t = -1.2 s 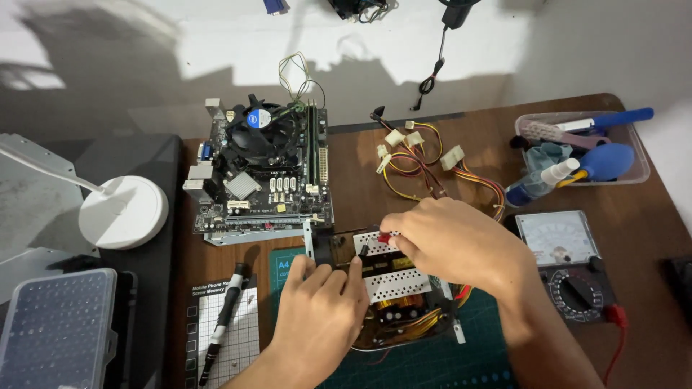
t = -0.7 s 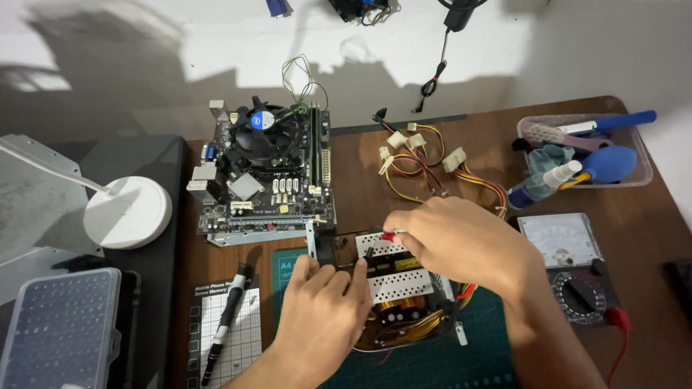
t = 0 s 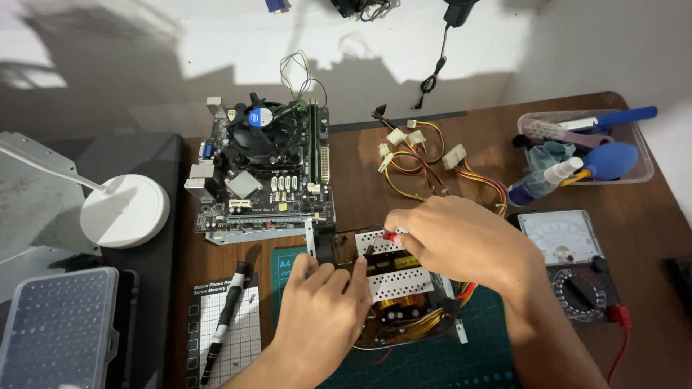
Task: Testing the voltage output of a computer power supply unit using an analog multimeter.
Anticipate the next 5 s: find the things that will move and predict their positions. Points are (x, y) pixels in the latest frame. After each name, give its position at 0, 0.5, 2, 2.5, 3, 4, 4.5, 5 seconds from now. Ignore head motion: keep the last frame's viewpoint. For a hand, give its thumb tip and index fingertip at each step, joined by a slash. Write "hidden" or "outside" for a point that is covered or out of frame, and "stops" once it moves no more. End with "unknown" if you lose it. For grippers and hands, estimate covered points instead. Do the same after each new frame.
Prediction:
black multimeter probe: (368, 252) (368, 252) (368, 251) (365, 250) (366, 251) (362, 254) (362, 254) (356, 259)
left hand: (366, 282)/(366, 262) (366, 286)/(366, 262) (365, 283)/(367, 260) (363, 280)/(365, 262) (367, 281)/(365, 263) (365, 281)/(361, 264) (366, 282)/(361, 267) (358, 282)/(353, 278)
right hand: (402, 237)/(403, 245) (408, 241)/(410, 248) (407, 237)/(417, 250) (403, 235)/(401, 247) (405, 234)/(407, 253) (395, 236)/(397, 251) (395, 235)/(405, 253) (397, 250)/(413, 257)

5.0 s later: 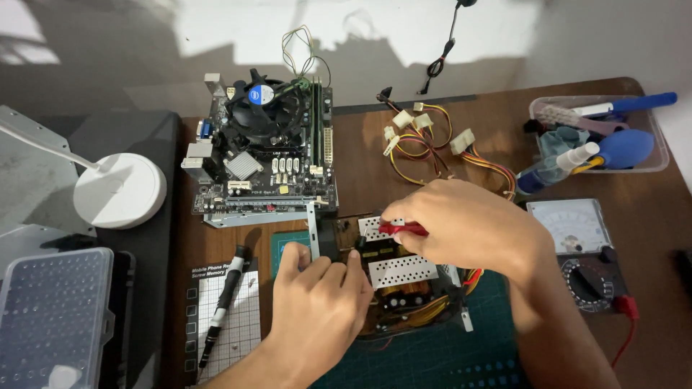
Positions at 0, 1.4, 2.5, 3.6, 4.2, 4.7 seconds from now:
black multimeter probe: (359, 245) (358, 243) (369, 245) stops
left hand: (361, 269)/(356, 265) (359, 269)/(354, 259) (366, 270)/(367, 258) (370, 275)/(371, 257) (369, 271)/(367, 257) (368, 272)/(365, 260)
right hand: (402, 237)/(419, 244) (396, 228)/(397, 234) (414, 234)/(408, 236) (410, 233)/(410, 238) (412, 226)/(425, 237) (402, 231)/(417, 238)

